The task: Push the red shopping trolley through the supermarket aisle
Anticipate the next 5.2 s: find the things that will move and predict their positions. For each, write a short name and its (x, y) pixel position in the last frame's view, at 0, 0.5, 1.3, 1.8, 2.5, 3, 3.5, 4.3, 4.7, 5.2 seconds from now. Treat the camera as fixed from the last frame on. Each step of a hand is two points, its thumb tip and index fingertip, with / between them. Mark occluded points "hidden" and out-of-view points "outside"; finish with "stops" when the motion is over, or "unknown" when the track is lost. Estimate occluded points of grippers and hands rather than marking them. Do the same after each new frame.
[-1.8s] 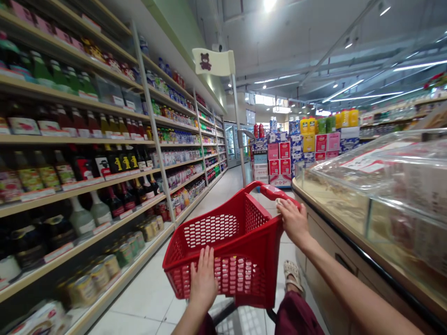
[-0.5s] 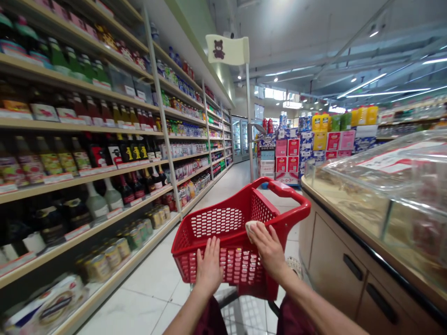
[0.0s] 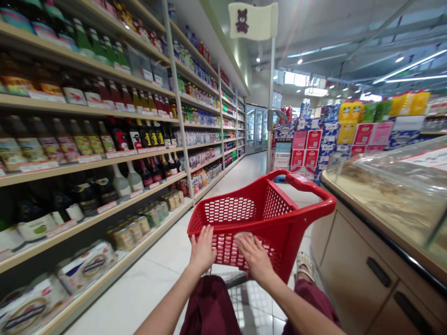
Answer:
crumpled white wiping cloth: (242, 240) (207, 257) (231, 245) (252, 225) (270, 220) (283, 231) (293, 206) (277, 213) (273, 213) (276, 208)
left hand: (211, 250)/(212, 227) (180, 249)/(191, 229) (211, 245)/(216, 225) (227, 248)/(232, 224) (244, 246)/(249, 222) (252, 247)/(258, 222) (251, 247)/(257, 223) (256, 249)/(259, 223) stops
right hand: (243, 251)/(235, 244) (201, 263)/(196, 256) (230, 251)/(224, 242) (257, 247)/(247, 237) (278, 240)/(265, 230) (295, 244)/(279, 234) (309, 214)/(295, 206) (293, 219)/(278, 212) (290, 219)/(275, 211) (283, 218)/(272, 210)

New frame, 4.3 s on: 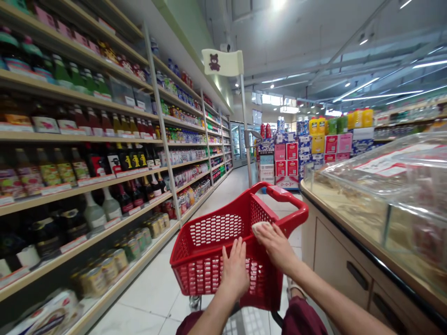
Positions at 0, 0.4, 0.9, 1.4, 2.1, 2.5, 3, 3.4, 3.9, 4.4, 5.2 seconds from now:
crumpled white wiping cloth: (259, 229) (256, 230) (257, 224) (250, 233) (198, 258) (189, 263) (175, 268) (193, 258) (215, 256) (224, 254) (247, 245)
left hand: (242, 272)/(244, 242) (242, 272)/(243, 242) (242, 270)/(244, 241) (253, 237)/(255, 224) (199, 263)/(205, 251) (185, 273)/(194, 256) (175, 276)/(181, 258) (195, 269)/(203, 250) (204, 267)/(213, 249) (207, 266)/(218, 249) (235, 256)/(245, 240)
right hand: (274, 234)/(260, 228) (271, 235)/(257, 227) (265, 234)/(254, 227) (250, 226)/(249, 214) (252, 239)/(250, 236) (253, 240)/(253, 237) (262, 236)/(262, 230) (263, 236)/(262, 230) (263, 237)/(261, 230) (265, 235)/(262, 229) (279, 225)/(277, 220)

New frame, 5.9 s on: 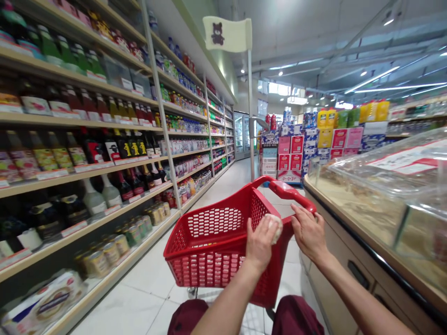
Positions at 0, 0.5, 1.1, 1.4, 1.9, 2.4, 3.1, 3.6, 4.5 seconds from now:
crumpled white wiping cloth: (275, 228) (222, 243) (190, 251) (171, 257) (198, 248) (222, 242) (244, 238) (252, 226) (176, 263)
left hand: (266, 234)/(272, 223) (217, 250)/(225, 237) (181, 262)/(190, 245) (172, 265)/(180, 246) (187, 260)/(197, 243) (206, 254)/(217, 237) (230, 247)/(241, 230) (252, 233)/(259, 218) (171, 279)/(183, 263)
right hand: (293, 217)/(290, 206) (265, 229)/(261, 222) (261, 232)/(259, 225) (261, 233)/(259, 225) (262, 233)/(260, 224) (270, 226)/(268, 219) (284, 219)/(281, 211) (293, 215)/(288, 208) (286, 219)/(285, 210)

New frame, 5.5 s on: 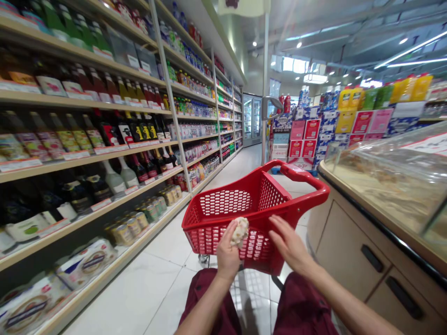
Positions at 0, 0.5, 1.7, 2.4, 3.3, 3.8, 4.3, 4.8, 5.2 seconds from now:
crumpled white wiping cloth: (240, 232) (243, 249) (224, 223) (249, 225) (296, 211) (291, 231) (270, 219) (237, 222) (206, 230)
left hand: (235, 247)/(239, 226) (239, 251)/(237, 242) (202, 242)/(206, 229) (223, 238)/(226, 222) (228, 240)/(233, 223) (227, 241)/(233, 224) (220, 242)/(224, 227) (207, 250)/(212, 235) (183, 260)/(190, 241)
right hand: (272, 231)/(269, 217) (245, 255)/(246, 234) (222, 251)/(215, 245) (250, 243)/(244, 238) (298, 225)/(285, 219) (303, 229)/(290, 223) (276, 233)/(266, 227) (236, 240)/(229, 236) (202, 248)/(198, 245)

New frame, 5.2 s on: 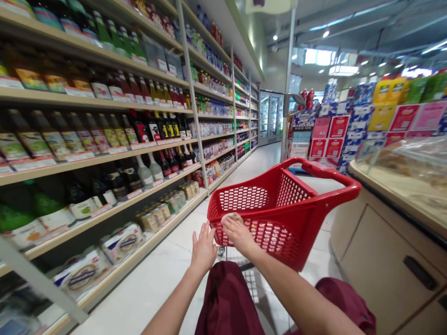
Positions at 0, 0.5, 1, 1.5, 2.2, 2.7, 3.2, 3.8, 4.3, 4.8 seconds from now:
red shopping trolley: (274, 214) (275, 217) (271, 209) (269, 210) (268, 211) (265, 210) (265, 201) (265, 196) stops
crumpled white wiping cloth: (230, 221) (230, 236) (255, 214) (278, 225) (307, 225) (309, 192) (322, 185) (295, 187) (275, 196) (286, 189)
left hand: (210, 245)/(215, 229) (204, 248)/(209, 232) (231, 237)/(236, 221) (251, 233)/(256, 218) (268, 231)/(274, 216) (262, 224)/(264, 206) (267, 223)/(266, 204) (267, 219)/(268, 200) (249, 224)/(252, 206) (242, 224)/(244, 206)
right hand: (226, 236)/(222, 233) (219, 240)/(218, 240) (254, 231)/(248, 225) (276, 231)/(268, 227) (306, 226)/(296, 222) (325, 198)/(310, 194) (326, 195)/(312, 188) (294, 196)/(289, 188) (283, 198)/(275, 193) (289, 196)/(280, 193)

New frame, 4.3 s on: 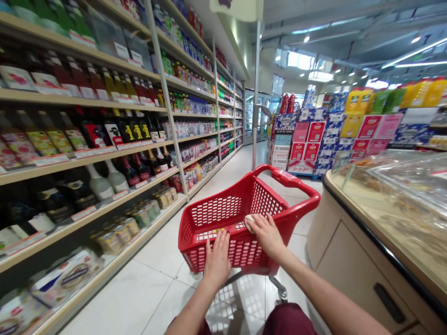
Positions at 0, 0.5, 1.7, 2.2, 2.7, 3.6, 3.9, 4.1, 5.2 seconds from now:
red shopping trolley: (240, 223) (237, 223) (236, 222) (227, 213) (231, 217) (236, 215) stops
crumpled white wiping cloth: (251, 222) (263, 214) (257, 217) (252, 216) (270, 203) (219, 228) (222, 226) (224, 223) (235, 222)
left hand: (220, 258)/(225, 234) (212, 259)/(216, 235) unknown
right hand: (259, 225)/(251, 219) (266, 223)/(257, 218) (262, 224)/(254, 220) (258, 223)/(249, 216) (269, 207)/(264, 202) (228, 232)/(222, 226) (226, 231)/(221, 223) (224, 229)/(218, 223) (237, 230)/(230, 223)

